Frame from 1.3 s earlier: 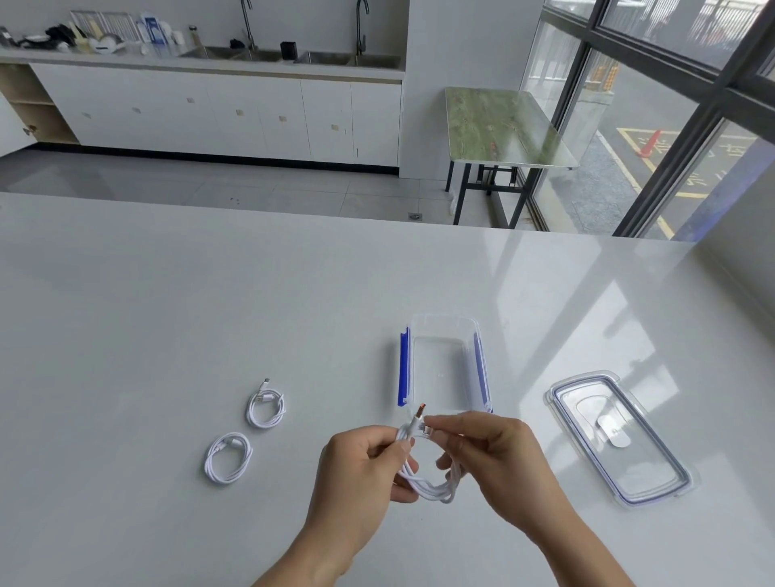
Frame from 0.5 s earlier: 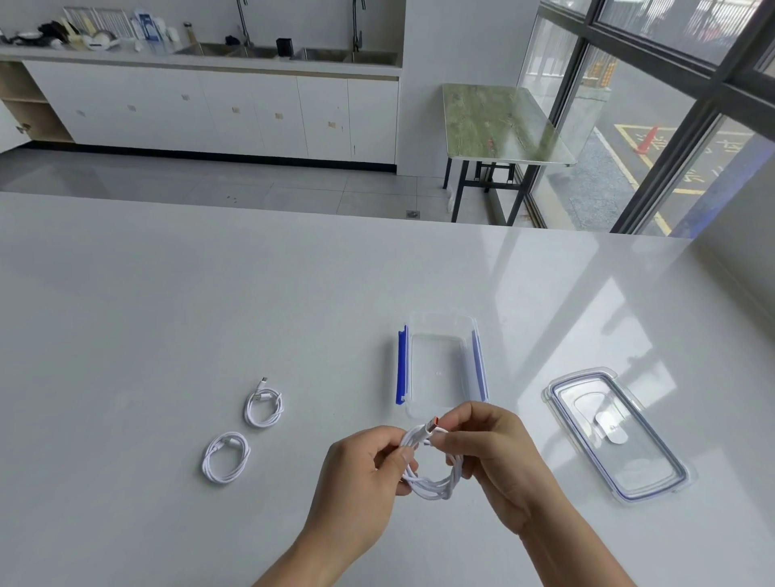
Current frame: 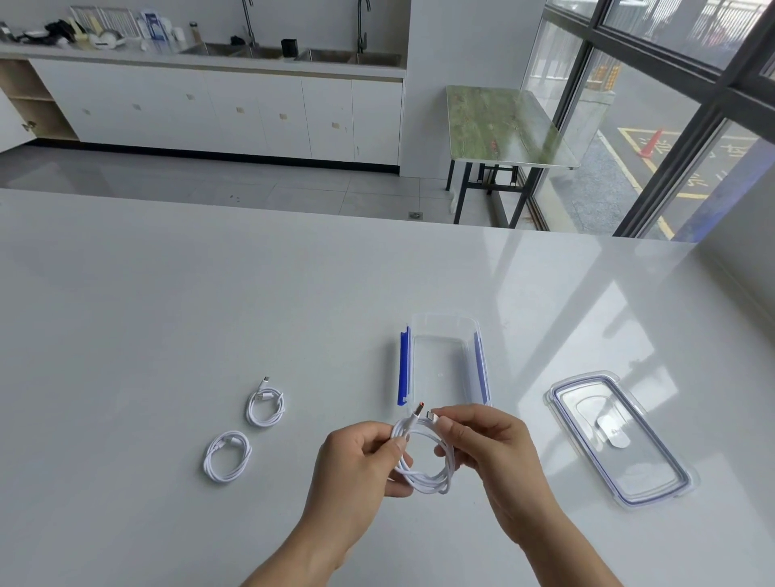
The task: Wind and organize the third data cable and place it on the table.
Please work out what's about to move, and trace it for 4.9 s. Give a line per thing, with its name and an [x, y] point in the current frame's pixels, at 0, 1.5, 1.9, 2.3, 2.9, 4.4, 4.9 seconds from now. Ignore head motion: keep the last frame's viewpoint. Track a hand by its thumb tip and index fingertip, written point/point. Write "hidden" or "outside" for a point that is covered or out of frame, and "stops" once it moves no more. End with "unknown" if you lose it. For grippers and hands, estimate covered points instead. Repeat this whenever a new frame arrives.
coiled white data cable: [424, 455] [423, 457] [417, 438] [409, 434] [392, 436] [364, 439] [370, 448]
left hand: [398, 436]/[410, 454] [400, 444]/[415, 455] [395, 429]/[410, 439] [387, 425]/[400, 430] [373, 428]/[385, 432] [345, 431]/[357, 421] [350, 442]/[365, 433]
right hand: [438, 425]/[431, 422] [434, 444]/[439, 425] [425, 403]/[414, 391] [445, 396]/[416, 402] [412, 428]/[400, 423] [375, 417]/[366, 410] [373, 436]/[383, 424]

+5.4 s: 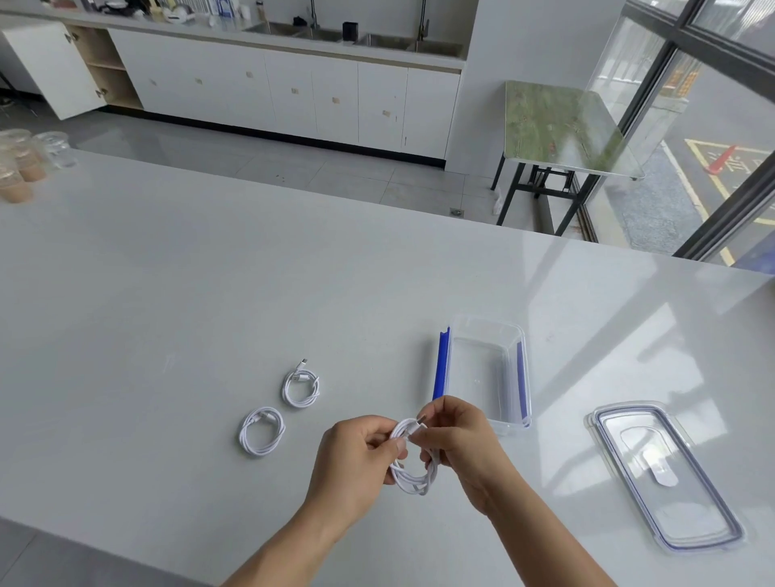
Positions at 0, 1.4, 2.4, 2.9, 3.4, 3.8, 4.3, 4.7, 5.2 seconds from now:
coiled white data cable: [413, 456] [401, 451] [406, 446] [396, 432] [410, 435] [410, 446] [418, 457] [406, 446] [398, 443]
left hand: [398, 442]/[412, 434] [386, 430]/[397, 428] [390, 433]/[397, 421] [384, 425]/[386, 411] [395, 432]/[395, 414] [395, 442]/[397, 425] [407, 450]/[406, 432] [393, 444]/[393, 428] [330, 438]/[334, 430]
right hand: [413, 442]/[420, 428] [412, 443]/[412, 437] [422, 412]/[424, 414] [426, 441]/[409, 421] [419, 445]/[416, 423] [427, 420]/[414, 416] [429, 419]/[420, 424] [429, 431]/[413, 444] [418, 439]/[411, 449]

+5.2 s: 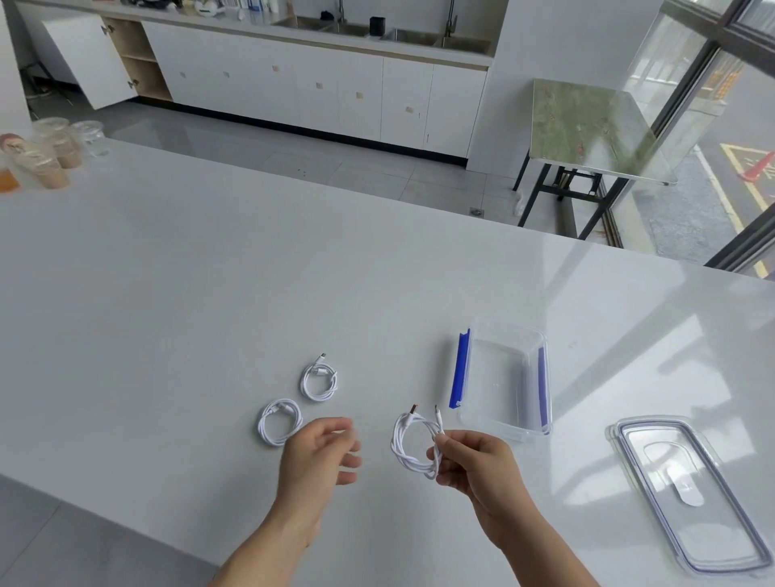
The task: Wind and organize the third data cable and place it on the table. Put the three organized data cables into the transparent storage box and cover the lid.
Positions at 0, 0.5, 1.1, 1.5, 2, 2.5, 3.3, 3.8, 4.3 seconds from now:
coiled white data cable: [418, 443] [390, 429] [390, 417] [456, 391] [526, 348] [492, 359] stops
coiled white data cable: [279, 421] [280, 422] [285, 425] [370, 387] [470, 370] [479, 374] [507, 390] [503, 407] [491, 404]
left hand: [350, 433]/[353, 426] [264, 422]/[248, 415] [267, 428]/[268, 429] [350, 384]/[354, 383] [448, 363]/[453, 361] [458, 367]/[462, 365] [488, 365]/[488, 367] [481, 379]/[486, 382] [374, 378]/[376, 373]
right hand: [437, 440]/[430, 449] [409, 426]/[402, 435] [409, 412]/[401, 421] [476, 391]/[467, 401] [548, 350]/[540, 357] [510, 344]/[512, 349] [540, 343]/[533, 340] [548, 360]/[541, 357] [541, 382]/[551, 375]

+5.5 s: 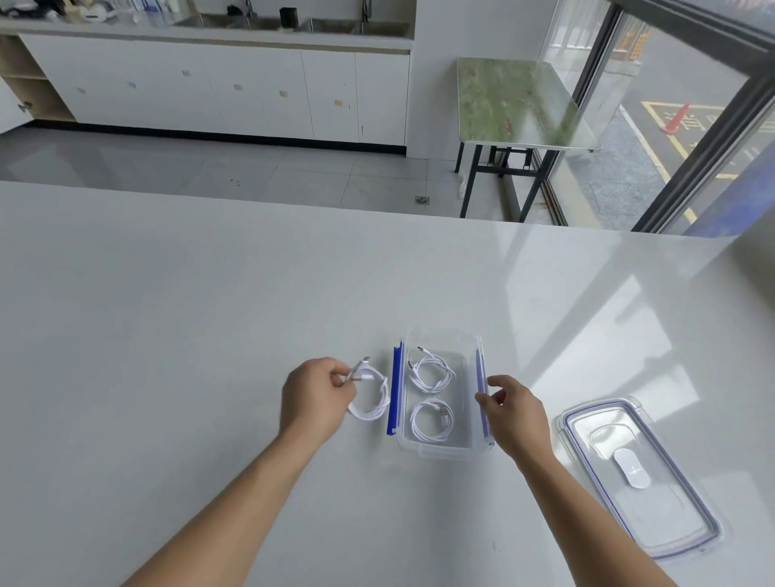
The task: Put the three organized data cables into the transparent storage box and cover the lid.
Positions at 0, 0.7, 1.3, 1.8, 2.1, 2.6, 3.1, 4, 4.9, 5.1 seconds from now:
coiled white data cable: [367, 391] [444, 366] [447, 374] [440, 373] [440, 373] [440, 373] [440, 373] hidden hidden hidden
clear lid with blue seal: [638, 477] [638, 477] [638, 477] [638, 477] [638, 477] [643, 469] [640, 469] [493, 356] [446, 384] [443, 386]
left hand: [345, 388]/[351, 381] [414, 354]/[422, 358] [418, 355]/[425, 353] [398, 370]/[400, 355] [405, 395]/[399, 374] [394, 402]/[399, 387] [401, 404]/[413, 403] [396, 401]/[406, 391] [405, 392]/[410, 399] [405, 392]/[393, 411]
right hand: [484, 393]/[487, 382] [483, 391]/[486, 380] [483, 391]/[485, 379] [481, 391]/[484, 380] [500, 392]/[503, 385] [588, 476]/[592, 470] [609, 498]/[611, 502] [552, 361]/[536, 364] [492, 383]/[486, 395] [492, 387]/[478, 389]

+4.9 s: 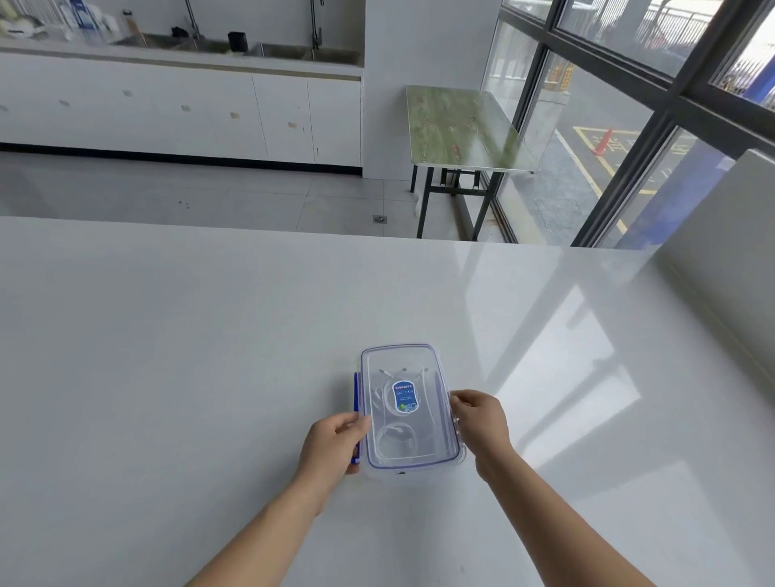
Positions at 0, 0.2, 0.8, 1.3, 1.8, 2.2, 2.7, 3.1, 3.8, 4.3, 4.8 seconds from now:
left hand: [367, 418]/[373, 425] [367, 419]/[356, 440] [369, 421]/[340, 413] [373, 419]/[371, 433] [371, 414]/[362, 422] [368, 413]/[354, 435] [364, 416]/[352, 434] [393, 408]/[371, 367] [401, 417]/[394, 384] [399, 416]/[393, 384] [373, 393]/[358, 357]
right hand: [453, 402]/[447, 414] [452, 406]/[440, 409] [437, 413]/[456, 403] [442, 411]/[461, 410] [441, 416]/[462, 404] [414, 432]/[408, 412] [412, 433]/[404, 414] [442, 412]/[458, 412] [442, 419]/[452, 433] [441, 416]/[449, 425] [451, 395]/[459, 384]

